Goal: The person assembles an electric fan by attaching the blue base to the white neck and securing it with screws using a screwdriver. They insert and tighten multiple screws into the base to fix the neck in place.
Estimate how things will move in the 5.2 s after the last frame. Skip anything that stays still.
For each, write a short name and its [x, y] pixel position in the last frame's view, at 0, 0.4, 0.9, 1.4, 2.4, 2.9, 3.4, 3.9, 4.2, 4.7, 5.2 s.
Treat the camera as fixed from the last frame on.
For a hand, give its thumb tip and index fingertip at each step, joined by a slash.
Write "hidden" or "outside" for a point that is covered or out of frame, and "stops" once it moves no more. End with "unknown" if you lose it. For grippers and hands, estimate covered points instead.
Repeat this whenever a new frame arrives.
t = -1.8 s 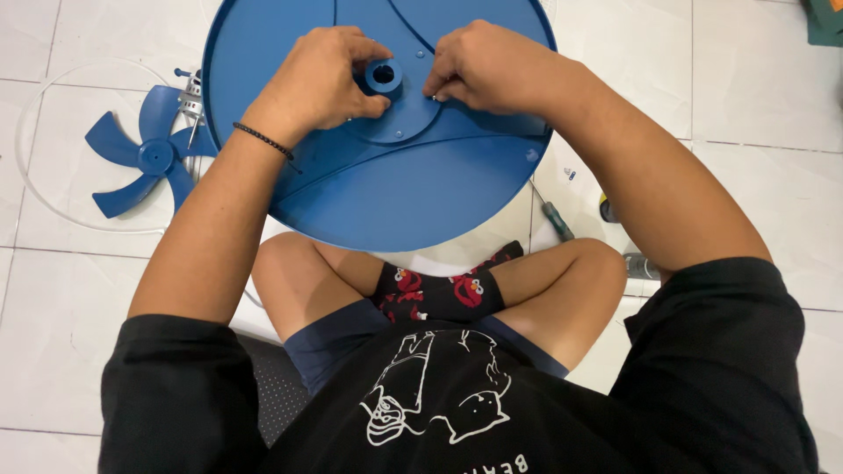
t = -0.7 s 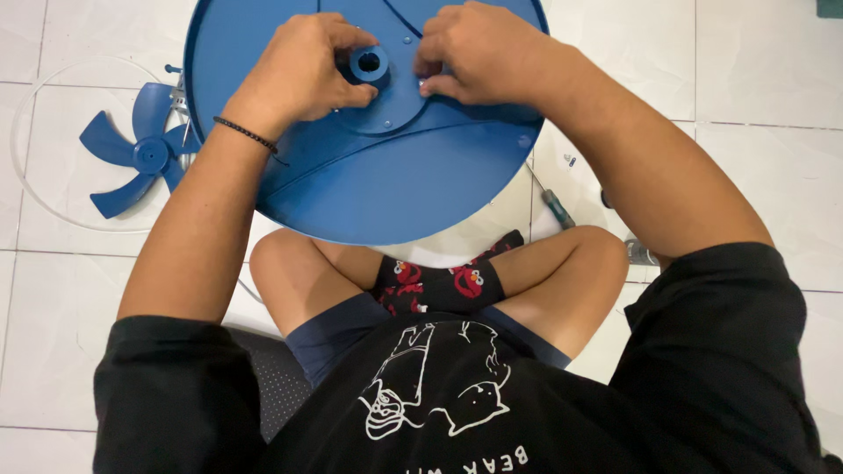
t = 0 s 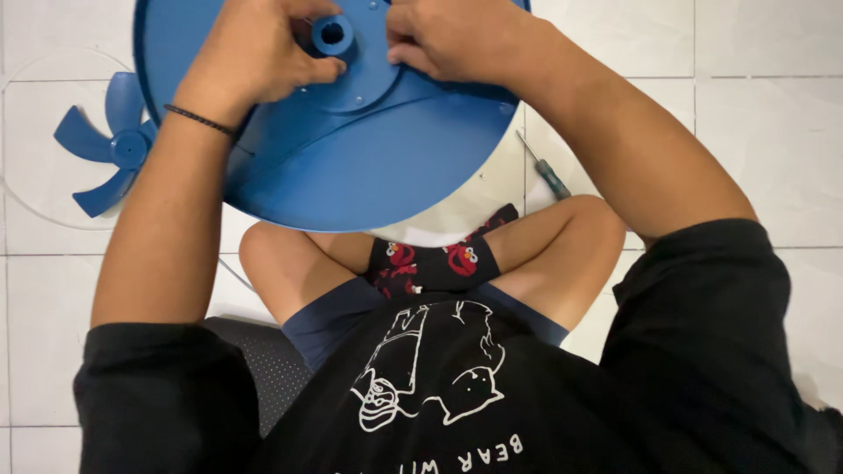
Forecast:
round blue fan base: [332, 53] [315, 47] [323, 46] [318, 44] [326, 66] [329, 66] stops
small silver screw: [385, 46] [382, 40] [388, 48] [382, 48] [338, 115] [338, 111] stops
small silver screw: hidden hidden hidden hidden [378, 58] [377, 80] [379, 79] stops
left hand: [334, 71]/[329, 22] [316, 66]/[283, 39] [330, 66]/[329, 26] [324, 63]/[324, 26] [341, 80]/[348, 28] [345, 75]/[349, 28] [342, 71]/[345, 21] [343, 70]/[346, 24] stops
right hand: [390, 58]/[397, 39] [515, 76]/[527, 62] [477, 179]/[483, 175] [506, 145]/[509, 145] [388, 63]/[378, 54] [387, 80]/[374, 75] [382, 77]/[372, 66] [382, 89]/[386, 67] [388, 77]/[378, 63] [387, 85]/[394, 67] [393, 82]/[387, 69]

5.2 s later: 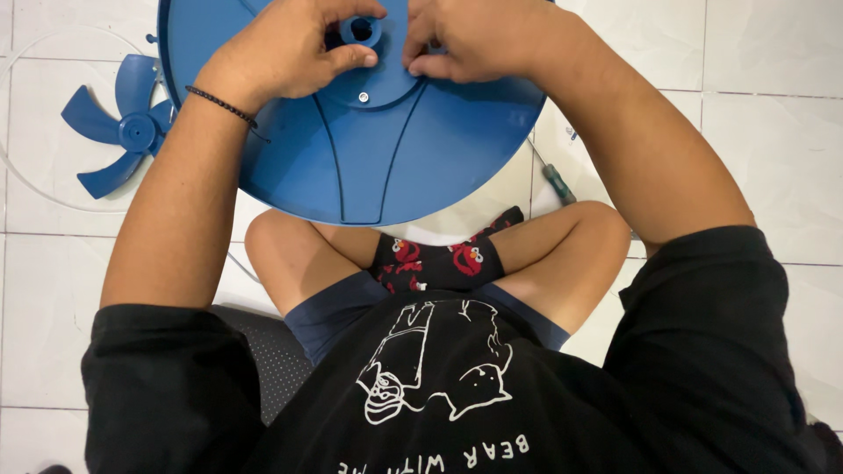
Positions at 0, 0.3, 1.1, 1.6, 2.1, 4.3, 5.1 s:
round blue fan base: [357, 49] [358, 49] [355, 35] [349, 29] hidden hidden [357, 44]
small silver screw: [410, 70] [402, 73] [385, 80] hidden hidden hidden hidden
left hand: [374, 61]/[380, 12] [375, 61]/[381, 11] [357, 50]/[375, 1] unknown
right hand: [418, 74]/[412, 61] [412, 78]/[410, 63] [413, 54]/[405, 38] [434, 56]/[426, 43] [493, 169]/[497, 155] [381, 87]/[379, 79] [387, 94]/[379, 81]

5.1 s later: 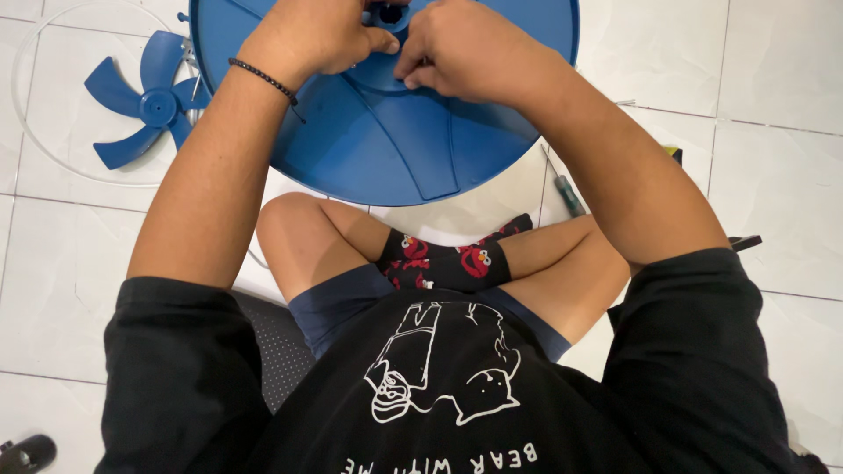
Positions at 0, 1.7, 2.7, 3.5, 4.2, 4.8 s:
round blue fan base: [383, 33] [366, 33] [384, 24] [378, 44] stops
small silver screw: [403, 80] [368, 72] hidden [350, 78] stops
left hand: [391, 46]/[386, 6] [369, 37]/[351, 21] [395, 42]/[403, 4] [389, 38]/[391, 2] [398, 36]/outside [399, 37]/[398, 6]
right hand: [412, 85]/[405, 72] [570, 72]/[574, 68] [551, 103]/[545, 104] [413, 84]/[404, 76] [422, 87]/[405, 80] [419, 89]/[416, 83]

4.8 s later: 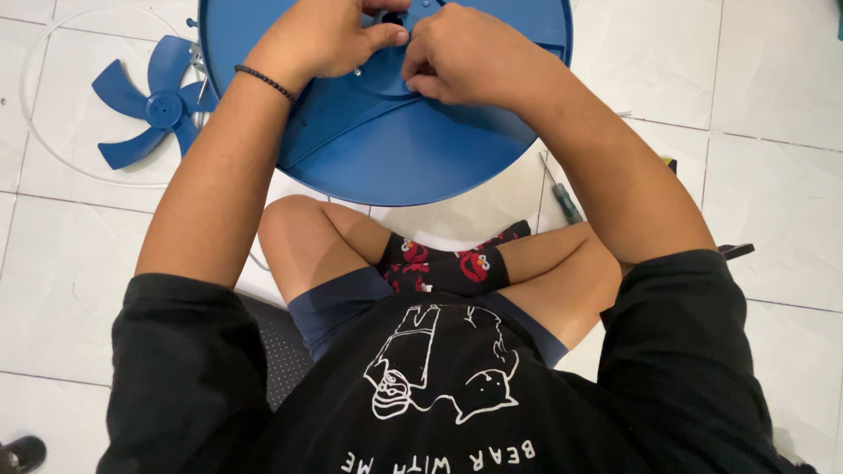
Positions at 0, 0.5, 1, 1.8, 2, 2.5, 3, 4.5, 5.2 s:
left hand: [401, 35]/[401, 5] [402, 36]/[395, 15] [403, 34]/[390, 12] [400, 31]/[383, 15] [401, 32]/[382, 16] [401, 28]/[382, 32] [399, 25]/[372, 40] [396, 27]/[380, 31] [395, 25]/[380, 35]
right hand: [420, 86]/[417, 80] [425, 84]/[413, 78] [420, 84]/[416, 79] [414, 85]/[421, 76] [417, 86]/[422, 79] [416, 85]/[422, 76] [414, 80]/[407, 71] [410, 65]/[415, 53] [414, 78]/[412, 69]

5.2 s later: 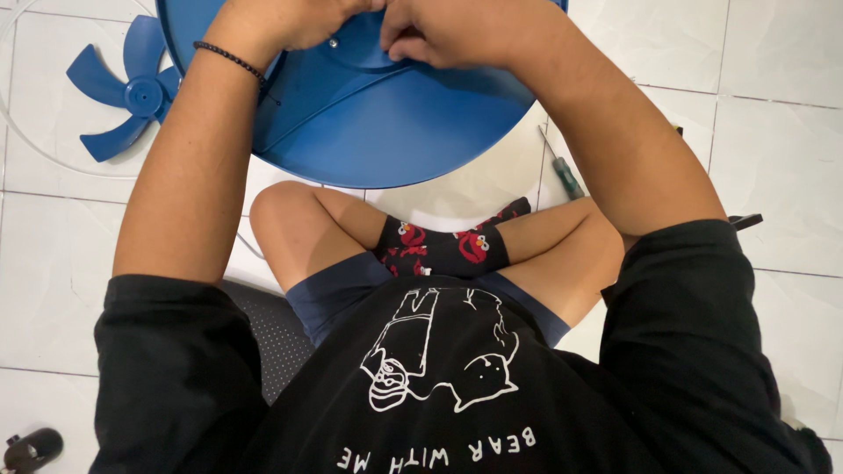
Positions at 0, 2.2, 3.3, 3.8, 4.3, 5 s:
round blue fan base: [361, 18] [341, 10] outside outside [373, 28] [370, 29]
small silver screw: [333, 42] [303, 34] hidden hidden hidden hidden
small silver screw: [389, 54] [353, 57] [315, 31] hidden hidden hidden
left hand: outside/[359, 9] outside outside outside [377, 39]/outside [385, 33]/[356, 11]
right hand: [396, 54]/[392, 44] [600, 23]/[599, 30] [571, 88]/[574, 90] unknown

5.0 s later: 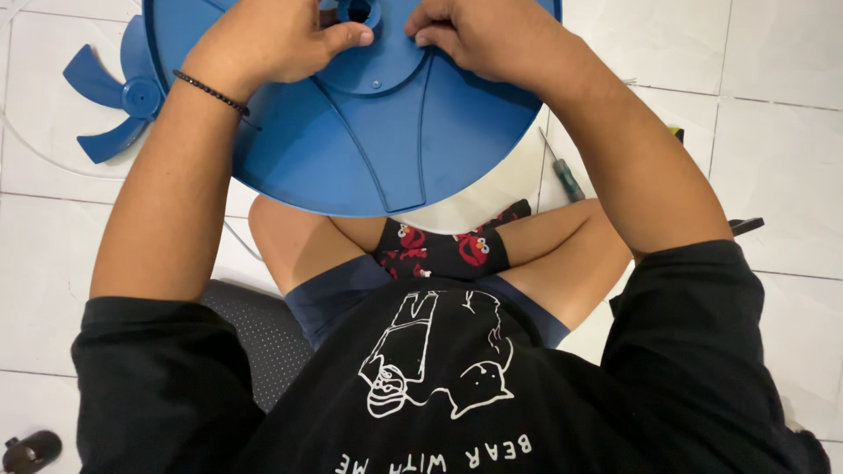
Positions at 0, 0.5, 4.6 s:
round blue fan base: [352, 34] [355, 35] [315, 10]
small silver screw: [416, 41] [416, 49] [370, 11]
left hand: [366, 38]/[337, 16] [369, 36]/[337, 25] [319, 11]/outside

